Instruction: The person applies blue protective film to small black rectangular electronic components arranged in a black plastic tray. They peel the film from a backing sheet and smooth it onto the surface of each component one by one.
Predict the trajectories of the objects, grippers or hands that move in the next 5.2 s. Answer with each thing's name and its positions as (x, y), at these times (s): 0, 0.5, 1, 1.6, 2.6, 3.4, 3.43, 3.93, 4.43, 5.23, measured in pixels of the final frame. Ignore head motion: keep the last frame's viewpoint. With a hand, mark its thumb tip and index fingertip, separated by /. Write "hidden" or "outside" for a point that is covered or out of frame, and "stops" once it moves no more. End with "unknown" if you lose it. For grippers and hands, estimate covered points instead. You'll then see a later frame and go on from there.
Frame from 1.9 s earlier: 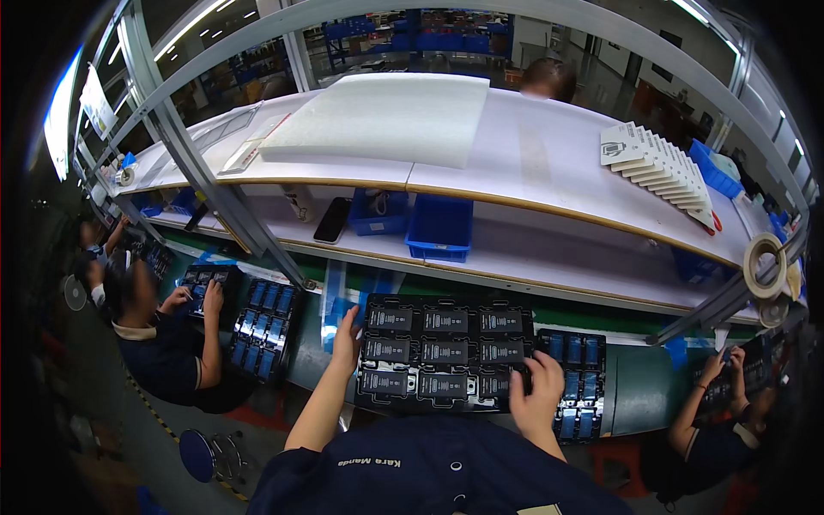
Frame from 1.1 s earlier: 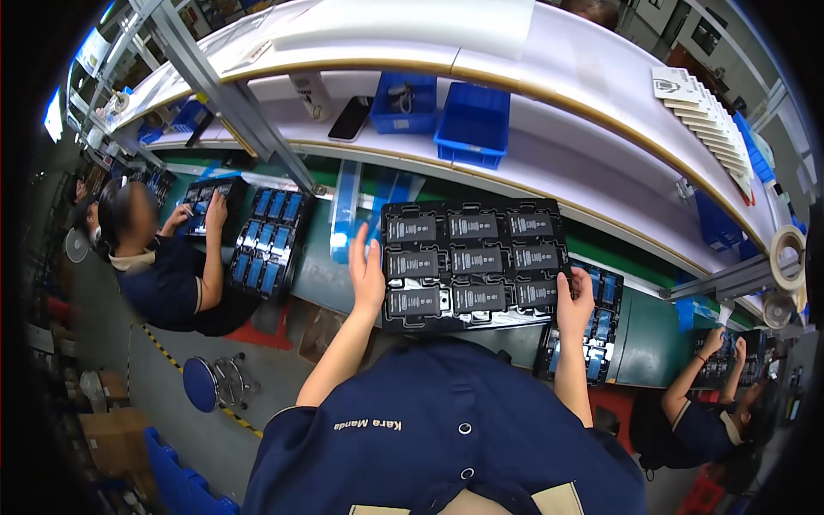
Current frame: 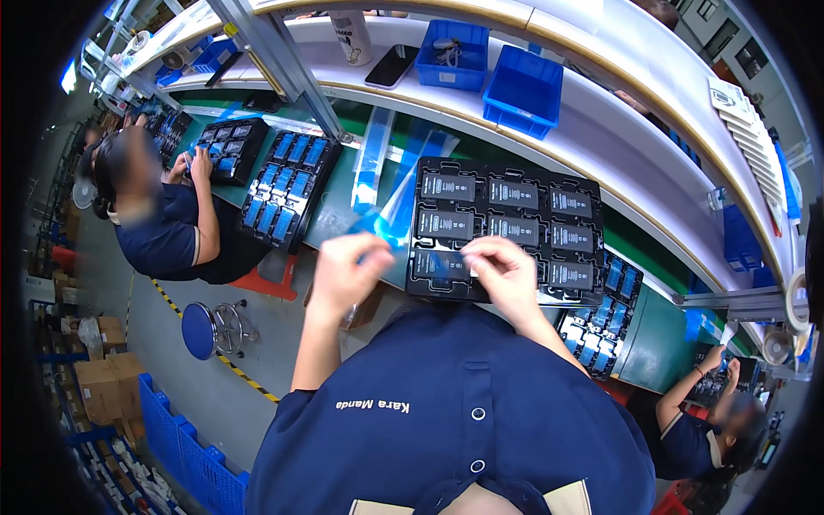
clear backing strip: (369, 228) (354, 237) hidden hidden hidden (390, 197) (389, 193) (346, 208) hidden hidden
blue protective film: hidden hidden hidden hidden hidden (438, 234) (438, 235) (452, 211) (452, 227) (450, 230)
left hand: (393, 249)/(385, 250) (407, 247)/(401, 215) (410, 254)/(410, 215) (415, 255)/(418, 209) (419, 268)/(411, 201) (422, 237)/(432, 213) (422, 238)/(429, 219) (356, 191)/(345, 207) (416, 223)/(412, 223) (413, 219)/(411, 221)
right hand: (469, 260)/(467, 253) (469, 262)/(472, 244) (470, 268)/(474, 255) (469, 270)/(472, 260) (465, 272)/(468, 253) (428, 246)/(435, 225) (428, 246)/(434, 227) (476, 223)/(478, 212) (474, 228)/(481, 214) (471, 229)/(476, 218)

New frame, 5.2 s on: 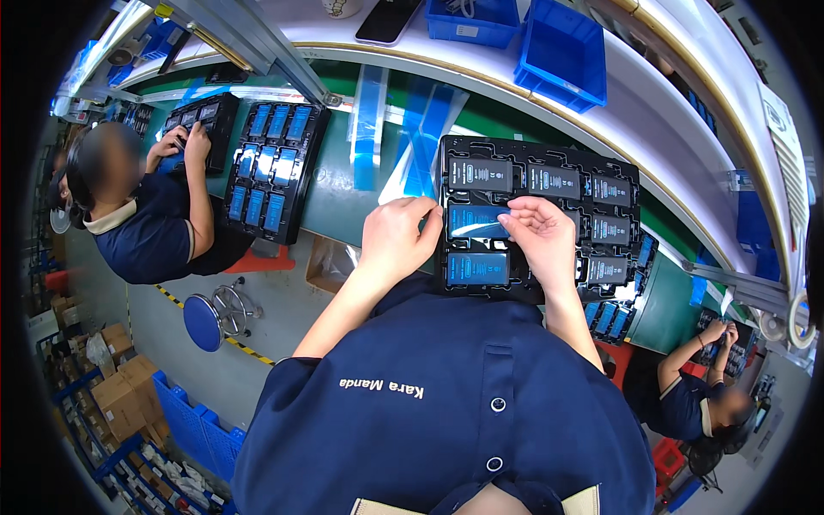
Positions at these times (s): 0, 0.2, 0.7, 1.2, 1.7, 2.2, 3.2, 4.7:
clear backing strip: hidden hidden hidden (423, 234) (435, 229) (394, 208) (381, 205) (450, 245)
blue protective film: hidden hidden hidden (444, 219) (450, 227) (471, 201) (480, 179) (481, 174)
left hand: (437, 212)/(433, 213) (442, 214)/(432, 215) (450, 221)/(427, 214) (443, 242)/(453, 213) (436, 241)/(417, 225) (406, 223)/(377, 211) (395, 202)/(380, 204) (446, 256)/(447, 240)
right hand: (502, 218)/(507, 205) (501, 218)/(506, 205) (500, 221)/(505, 202) (455, 241)/(454, 199) (463, 231)/(456, 213) (494, 191)/(491, 181) (503, 175)/(509, 160) (463, 249)/(459, 227)

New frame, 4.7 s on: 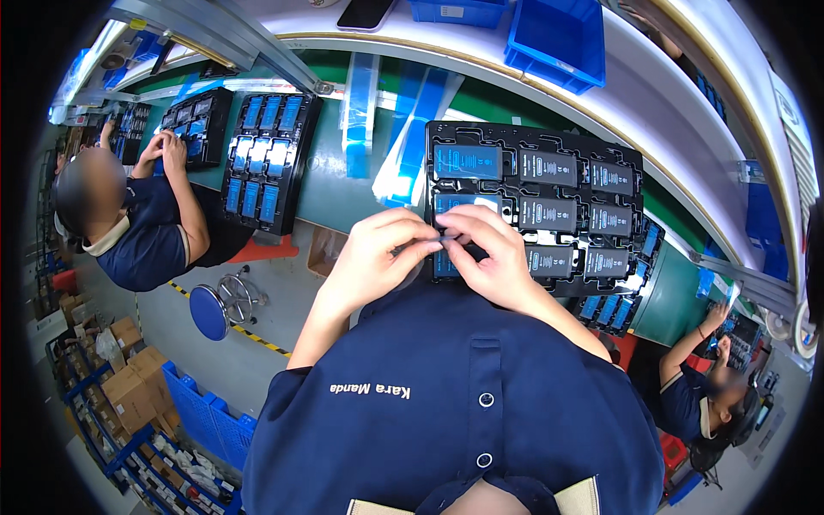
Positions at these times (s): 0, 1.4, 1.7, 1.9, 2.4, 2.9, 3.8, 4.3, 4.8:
clear backing strip: (435, 237) (285, 250) (288, 245) (280, 242) (303, 254) (309, 259) hidden hidden hidden
blue protective film: (448, 237) (428, 247) (430, 245) (430, 245) (431, 244) (430, 247) (554, 160) (547, 169) (546, 168)
left hand: (432, 248)/(432, 232) (288, 257)/(288, 256) (277, 249)/(280, 242) (280, 251)/(285, 247) (294, 256)/(297, 256) (301, 254)/(301, 252) (496, 201)/(484, 157) (523, 213)/(506, 148) (523, 215)/(514, 159)
right hand: (450, 240)/(444, 218) (463, 249)/(456, 239) (464, 248)/(457, 239) (463, 249)/(457, 238) (464, 248)/(457, 237) (464, 249)/(457, 240) (576, 162)/(581, 144) (563, 175)/(570, 160) (562, 175)/(569, 160)

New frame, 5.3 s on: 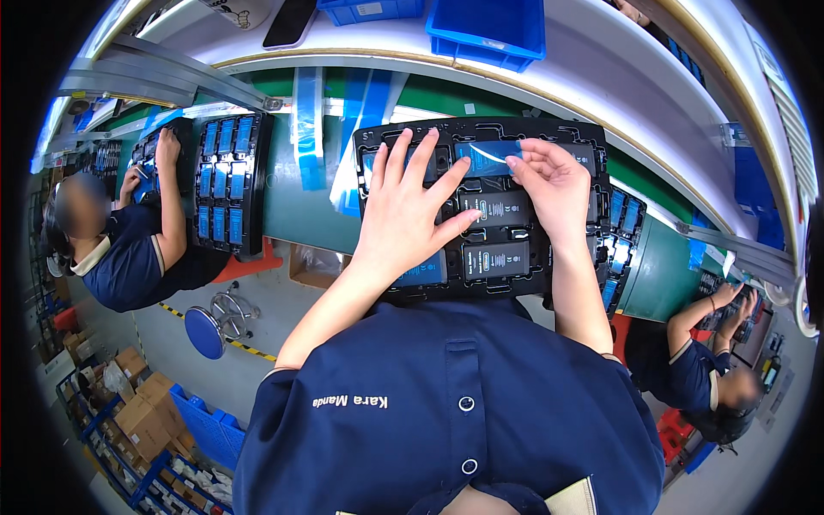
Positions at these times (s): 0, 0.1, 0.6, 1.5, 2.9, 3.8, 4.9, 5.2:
clear backing strip: hidden hidden hidden hidden (413, 236) (406, 186) (394, 215) (396, 216)
blue protective film: hidden hidden hidden hidden (426, 222) (441, 239) (490, 200) (488, 200)
right hand: (510, 159)/(518, 143) (510, 159)/(518, 143) (510, 159)/(517, 143) (511, 161)/(516, 131) (442, 229)/(435, 210) (461, 264)/(458, 249) (516, 200)/(521, 178) (516, 198)/(521, 177)

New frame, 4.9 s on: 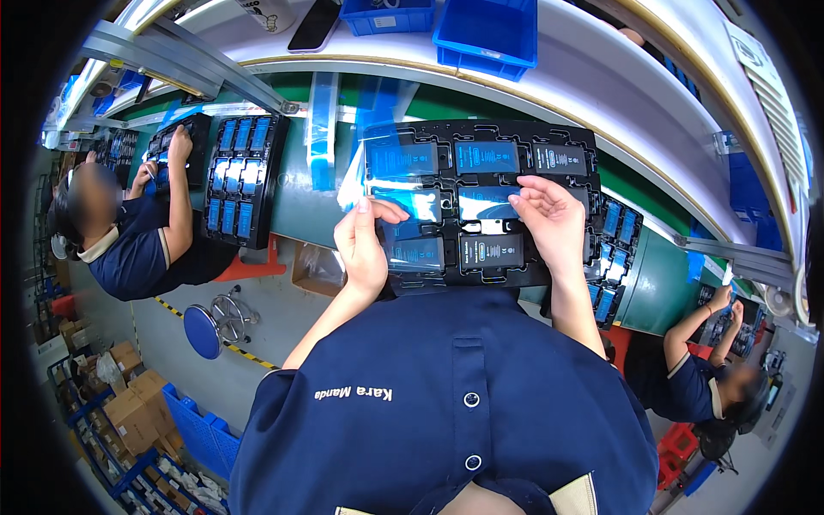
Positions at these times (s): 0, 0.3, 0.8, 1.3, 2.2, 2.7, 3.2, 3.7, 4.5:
clear backing strip: (399, 206) (401, 207) (414, 201) (430, 224) (406, 251) (412, 260) (416, 264) (419, 268) (444, 259)
blue protective film: hidden hidden hidden (455, 222) (494, 243) (492, 244) (489, 243) (488, 247) (491, 251)
left hand: (358, 201)/(393, 220) (360, 200)/(394, 219) (426, 222)/(410, 238) (440, 227)/(444, 212) (355, 214)/(391, 231) (363, 212)/(393, 231) unknown
right hand: (513, 200)/(518, 180) (513, 198)/(518, 180) (504, 207)/(512, 174) (460, 232)/(454, 201) (513, 243)/(519, 217) (508, 246)/(516, 223) (507, 245)/(513, 225) (508, 249)/(520, 213) (477, 258)/(477, 242)

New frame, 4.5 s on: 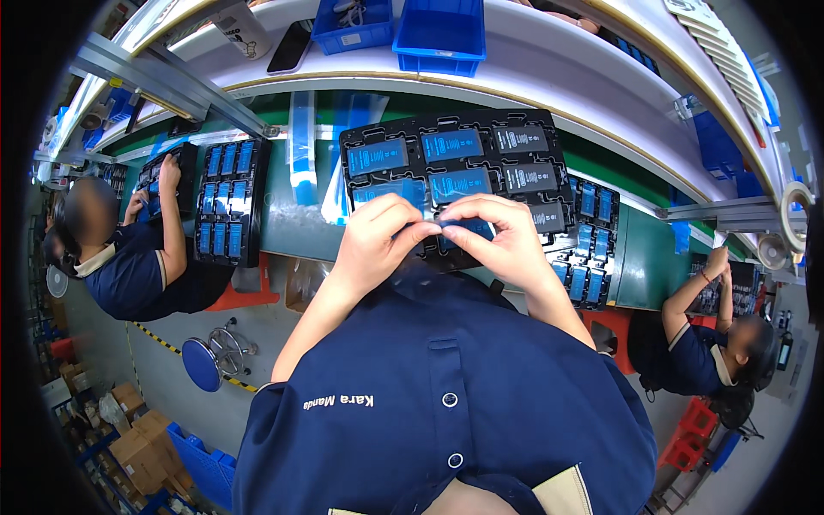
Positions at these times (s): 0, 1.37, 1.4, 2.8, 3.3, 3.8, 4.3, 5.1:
clear backing strip: (420, 238) (373, 168) (375, 168) (383, 174) (427, 243) (435, 253) (430, 262) (279, 283)
blue protective film: (436, 220) (521, 140) stops
blue protective film: hidden (373, 193) (374, 193) (386, 189) (442, 210) (442, 227) (448, 245) (526, 178)
left hand: (432, 230)/(419, 222) (358, 178)/(365, 182) (356, 178)/(363, 182) (353, 189)/(386, 195) (434, 210)/(437, 182) (445, 215)/(445, 201) (447, 218)/(438, 229) (273, 297)/(279, 296)
right hand: (450, 232)/(448, 217) (538, 134)/(540, 120) (535, 136)/(538, 122) (525, 139)/(531, 115) (455, 213)/(447, 181) (464, 213)/(461, 195) (465, 232)/(458, 221) (548, 178)/(552, 163)

